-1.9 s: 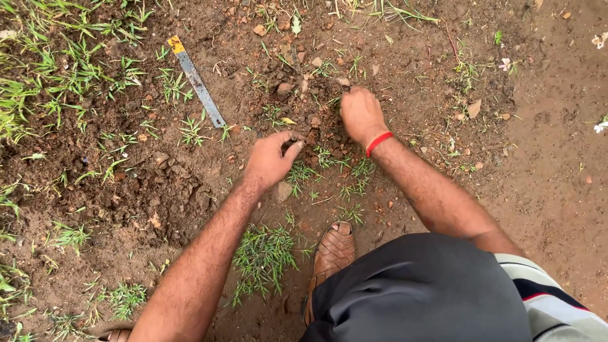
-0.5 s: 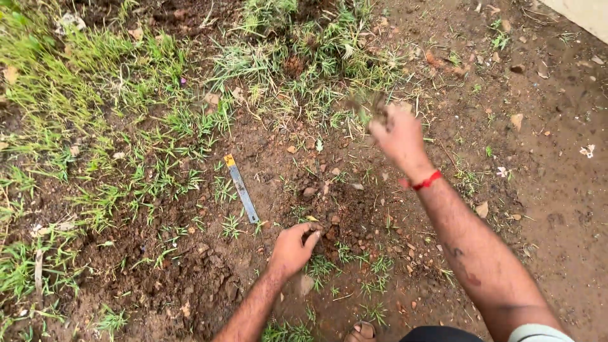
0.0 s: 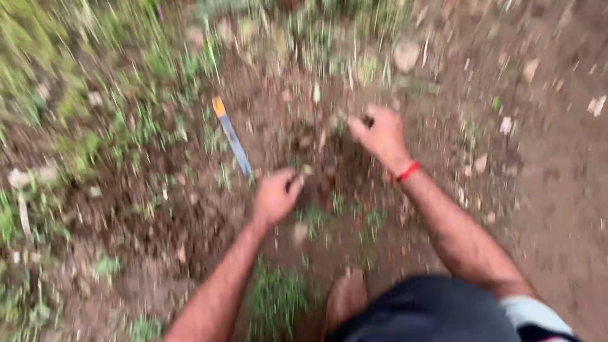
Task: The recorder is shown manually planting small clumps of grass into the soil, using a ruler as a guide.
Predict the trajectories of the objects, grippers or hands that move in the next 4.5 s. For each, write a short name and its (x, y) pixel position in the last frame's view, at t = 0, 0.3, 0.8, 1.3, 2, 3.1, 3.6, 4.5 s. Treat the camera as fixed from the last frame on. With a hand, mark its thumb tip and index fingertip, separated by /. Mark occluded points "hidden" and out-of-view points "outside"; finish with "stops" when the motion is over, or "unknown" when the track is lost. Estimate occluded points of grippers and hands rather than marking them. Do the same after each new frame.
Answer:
green grass tuft: (312, 219) (312, 219) (312, 219) (312, 219) (312, 219) (308, 200) (311, 197) (317, 191)
left hand: (302, 181)/(298, 178) (296, 165)/(297, 160) (296, 171)/(298, 162) (298, 171)/(300, 163) (300, 171)/(301, 165) (301, 171)/(300, 165) (303, 170)/(300, 165) (311, 180)/(304, 178)
right hand: (355, 121)/(368, 125) (367, 131)/(367, 116) (333, 199)/(325, 189) (340, 192)/(344, 176) (341, 206)/(320, 197) (319, 216)/(317, 189) (322, 204)/(323, 188) (336, 210)/(327, 198)

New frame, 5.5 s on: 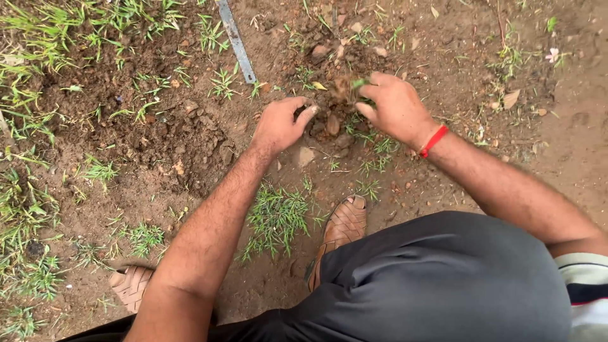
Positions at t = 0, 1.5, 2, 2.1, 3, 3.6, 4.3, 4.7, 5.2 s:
small green grass tuft: (385, 147) (385, 147) (385, 147) (385, 147) (385, 147) (385, 147) (385, 147) (385, 147) (400, 141)
left hand: (316, 110)/(309, 105) (307, 103)/(305, 96) (309, 108)/(310, 102) (310, 108)/(311, 102) (313, 107)/(313, 100) (315, 107)/(312, 99) (320, 106)/(316, 100) (335, 115)/(331, 108) (347, 127)/(343, 119)

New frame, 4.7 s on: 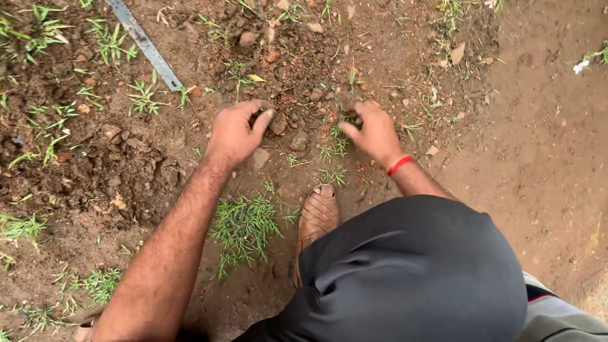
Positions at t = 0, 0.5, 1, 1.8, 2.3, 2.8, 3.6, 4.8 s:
small green grass tuft: (342, 126) (343, 125) (340, 120) (345, 126) (344, 123) (345, 122) (376, 105) hidden
left hand: (268, 114)/(263, 107) (284, 123)/(279, 115) (289, 126)/(284, 118) (307, 136)/(302, 129) (323, 122)/(321, 116) (319, 116)/(319, 121) (291, 118)/(288, 111) (244, 109)/(240, 96)
right hand: (341, 122)/(348, 113) (336, 131)/(346, 119) (337, 127)/(346, 119) (343, 131)/(350, 126) (334, 128)/(346, 126) (336, 129)/(343, 131) (380, 105)/(386, 99) outside

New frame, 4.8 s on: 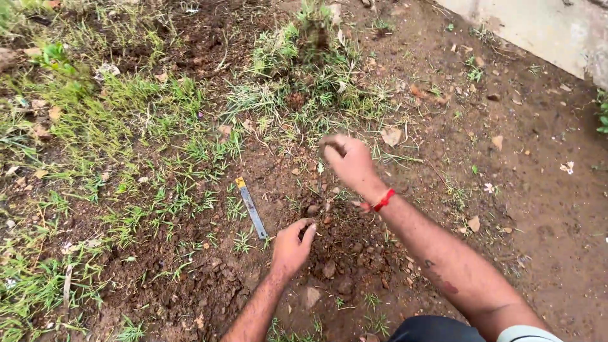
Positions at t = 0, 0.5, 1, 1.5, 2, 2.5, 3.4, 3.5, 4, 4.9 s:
thin-bladed grass tuft: (235, 208) (235, 208) (235, 208) (235, 208) (235, 208) (235, 208) (235, 208) (242, 197) (243, 195) (307, 127)
left hand: (313, 226)/(311, 219) (255, 218)/(254, 215) (224, 240)/(225, 230) (230, 243)/(230, 234) (170, 245)/(168, 232) (189, 248)/(187, 233) (220, 230)/(217, 223) (220, 229)/(216, 222) (216, 227)/(211, 219) (200, 226)/(197, 216)
right hand: (331, 145)/(324, 139) (287, 172)/(291, 173) (261, 208)/(262, 205) (274, 209)/(273, 205) (241, 216)/(240, 207) (279, 184)/(273, 181) (247, 199)/(253, 190) (248, 198)/(252, 192) (249, 199)/(258, 190) (313, 120)/(310, 113)

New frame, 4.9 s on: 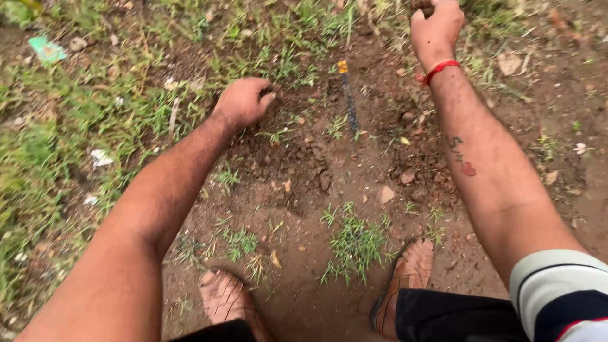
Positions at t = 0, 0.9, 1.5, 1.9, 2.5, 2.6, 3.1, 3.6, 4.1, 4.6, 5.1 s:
grass sprig with muddy roots: (275, 136) (274, 124) (263, 122) (274, 114) hidden hidden hidden hidden hidden hidden hidden
small muddy grass clump: hidden hidden hidden hidden hidden hidden hidden (224, 86) (231, 82) (238, 85) (239, 91)
left hand: (271, 97)/(268, 89) (254, 125)/(254, 120) (249, 119)/(251, 114) (247, 118)/(246, 111) (239, 112)/(241, 111) (238, 112)/(243, 107) (202, 86)/(203, 81) (235, 106)/(212, 76) (242, 94)/(221, 81) (232, 95)/(225, 88) (238, 94)/(230, 94)
right hand: (420, 11)/(420, 0) (282, 131)/(279, 123) (267, 133)/(268, 119) (278, 116)/(277, 112) (386, 9)/(375, 11) outside (285, 101)/(277, 94) (269, 130)/(259, 131) (266, 131)/(260, 124) (265, 132)/(260, 128) (266, 127)/(261, 122)

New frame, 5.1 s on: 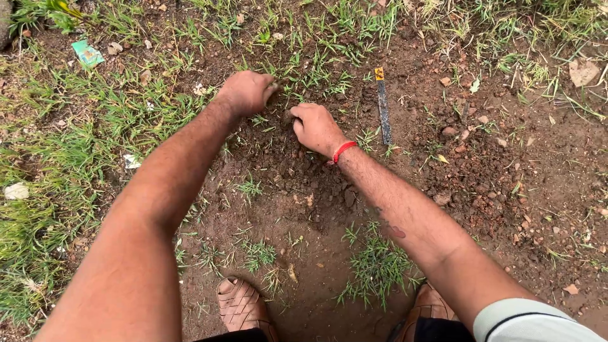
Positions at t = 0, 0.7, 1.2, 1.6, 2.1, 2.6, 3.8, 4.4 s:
small muddy grass clump: (275, 87) (310, 127) hidden hidden hidden hidden hidden hidden
grass clump with soil clod: hidden hidden hidden (266, 94) (263, 96) (281, 94) (299, 103) (300, 101)
left hand: (274, 90)/(267, 90) (302, 136)/(298, 132) (258, 105)/(256, 90) (277, 111)/(256, 90) (247, 106)/(261, 98) (279, 100)/(274, 93) (275, 90)/(274, 92) (268, 82)/(275, 96)
right hand: (298, 122)/(295, 117) (312, 114)/(303, 119) (470, 4)/(457, 2) (321, 91)/(315, 85) (310, 96)/(304, 89) (310, 96)/(303, 93) (309, 87)/(295, 88) (322, 75)/(289, 87)

